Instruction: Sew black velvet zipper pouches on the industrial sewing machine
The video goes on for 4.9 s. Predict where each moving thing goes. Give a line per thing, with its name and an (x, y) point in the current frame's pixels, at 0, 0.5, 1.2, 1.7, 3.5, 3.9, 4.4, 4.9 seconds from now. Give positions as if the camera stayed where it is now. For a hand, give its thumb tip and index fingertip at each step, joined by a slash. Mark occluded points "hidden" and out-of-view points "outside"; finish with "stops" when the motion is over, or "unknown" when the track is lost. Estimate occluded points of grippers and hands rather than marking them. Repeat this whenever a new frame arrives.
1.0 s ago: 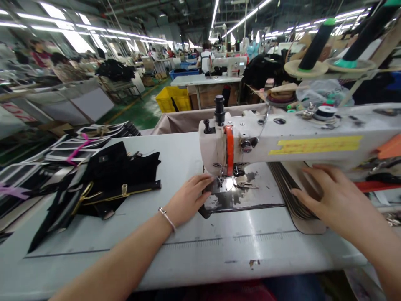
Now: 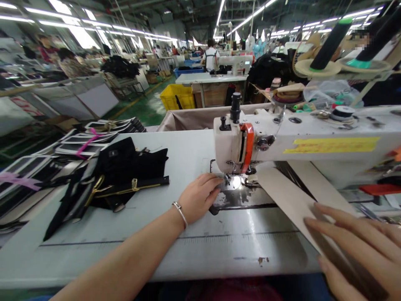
beige rounded strip: (308, 193) (297, 209) (258, 243) (241, 238) stops
beige rounded strip: hidden hidden (287, 194) (287, 194) hidden (288, 198) (310, 215) (323, 185)
left hand: (219, 189)/(225, 182) (222, 194)/(229, 189) (221, 209)/(234, 204) (214, 197)/(227, 195) (217, 191)/(230, 190) (217, 192)/(230, 189) (216, 190)/(229, 187) (219, 191)/(230, 189)

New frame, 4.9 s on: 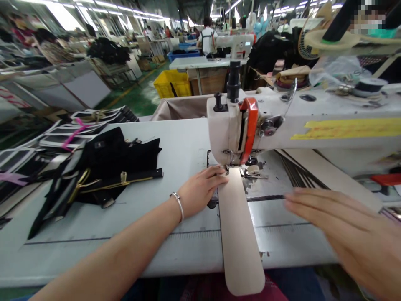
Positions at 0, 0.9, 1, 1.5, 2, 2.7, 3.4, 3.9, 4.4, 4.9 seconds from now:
beige rounded strip: (239, 230) (238, 230) (239, 230) (237, 222) (237, 221) (238, 232) (246, 230) (246, 228) (248, 238) (248, 239)
black velvet zipper panel: (128, 162) (128, 162) (128, 162) (128, 162) (119, 162) (194, 223) (211, 227) (213, 227) (212, 214) (214, 228)
left hand: (217, 184)/(228, 181) (217, 184)/(230, 183) (216, 183)/(229, 183) (166, 185)/(179, 172) (111, 176)/(114, 175) (190, 182)/(193, 179) (221, 177)/(221, 179) (221, 173)/(222, 176) (229, 285)/(240, 276) (229, 192)/(233, 186)
right hand: (320, 222)/(284, 205) (246, 187)/(232, 174) (246, 187)/(232, 174) (246, 201)/(233, 191) (245, 200)/(233, 191) (239, 200)/(226, 190) (238, 201)/(228, 188) (238, 202)/(228, 184) (247, 217)/(230, 202) (247, 218)/(231, 203)

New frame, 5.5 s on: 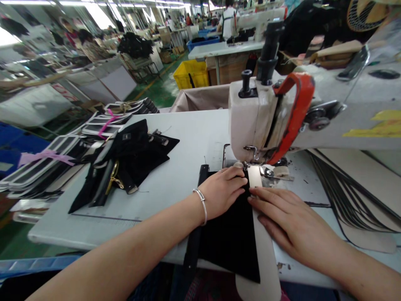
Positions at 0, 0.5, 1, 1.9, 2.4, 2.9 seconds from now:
beige rounded strip: (264, 242) (263, 217) (270, 235) (256, 206) (254, 191) (252, 176)
black velvet zipper panel: (227, 227) (228, 200) (229, 205) (223, 183) (222, 173) (220, 163)
left hand: (245, 190)/(249, 187) (253, 242)/(253, 222) (248, 262)/(258, 261) (248, 219)/(254, 203) (246, 217)/(251, 216) (244, 202)/(250, 202)
right hand: (264, 220)/(248, 201) (274, 240)/(257, 224) (283, 267)/(265, 251) (274, 256)/(252, 240) (275, 242)/(252, 227) (269, 223)/(251, 210)

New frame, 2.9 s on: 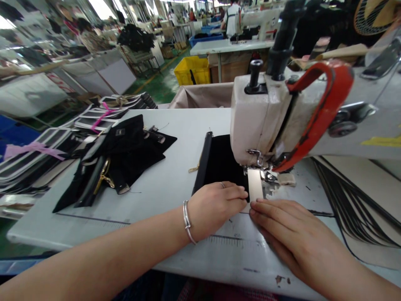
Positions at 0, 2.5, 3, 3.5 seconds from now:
beige rounded strip: (255, 182) (238, 167) (225, 114) (225, 114)
beige rounded strip: (373, 188) (383, 186) (337, 212) (289, 239)
black velvet zipper panel: (219, 166) (216, 138) (208, 125) (208, 125)
left hand: (243, 208)/(249, 207) (234, 164)/(242, 167) (227, 182)/(234, 173) (245, 206)/(259, 200)
right hand: (269, 231)/(250, 216) (382, 199)/(381, 175) unknown

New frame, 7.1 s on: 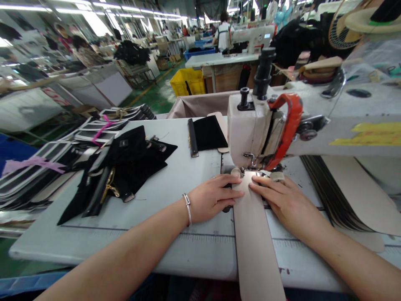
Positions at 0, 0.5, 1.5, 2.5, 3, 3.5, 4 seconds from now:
beige rounded strip: (256, 236) (255, 237) (253, 236) (264, 237) (264, 238) (266, 243) (264, 243)
black velvet zipper panel: (125, 145) (125, 145) (100, 142) (224, 227) (226, 231) (226, 229) (223, 231)
left hand: (235, 201)/(246, 196) (234, 199)/(245, 195) (44, 124)/(63, 105) (236, 176)/(234, 179) (237, 174)/(238, 174) (239, 176)/(241, 177) (240, 178)/(243, 176)
right hand: (268, 196)/(250, 185) (266, 195)/(249, 186) (266, 205)/(252, 194) (253, 197)/(243, 187) (253, 198)/(243, 186) (255, 203)/(243, 190) (254, 191)/(248, 177)

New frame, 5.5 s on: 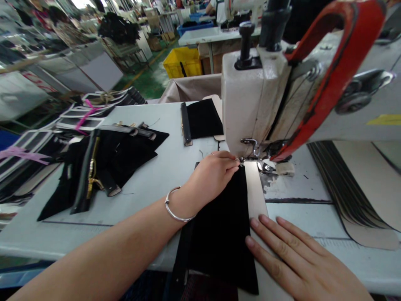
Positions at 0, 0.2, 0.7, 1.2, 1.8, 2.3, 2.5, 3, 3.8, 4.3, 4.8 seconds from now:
beige rounded strip: (260, 222) (260, 222) (263, 234) (263, 231) (266, 234) (270, 252) (269, 249) (267, 244) (264, 238) (260, 221) (260, 220)
black velvet zipper panel: (221, 224) (221, 225) (222, 225) (222, 225) (223, 222) (223, 214) (222, 212) (225, 226) (223, 223) (221, 200) (220, 202)
left hand: (239, 166)/(242, 170) (239, 166)/(242, 169) (240, 166)/(240, 171) (237, 166)/(241, 167) (239, 162)/(239, 167) (233, 298)/(254, 282) (234, 295)/(254, 281) (239, 186)/(243, 173) (240, 182)/(243, 170) (248, 278)/(256, 251) (247, 277)/(254, 269)
right hand: (280, 269)/(248, 245) (277, 268)/(248, 242) (266, 185)/(253, 169) (255, 180)/(249, 166) (255, 179)/(250, 164) (261, 212)/(243, 196) (260, 212)/(242, 195) (262, 212)/(243, 197) (260, 208)/(243, 193) (278, 253)/(259, 236) (285, 285)/(257, 265)

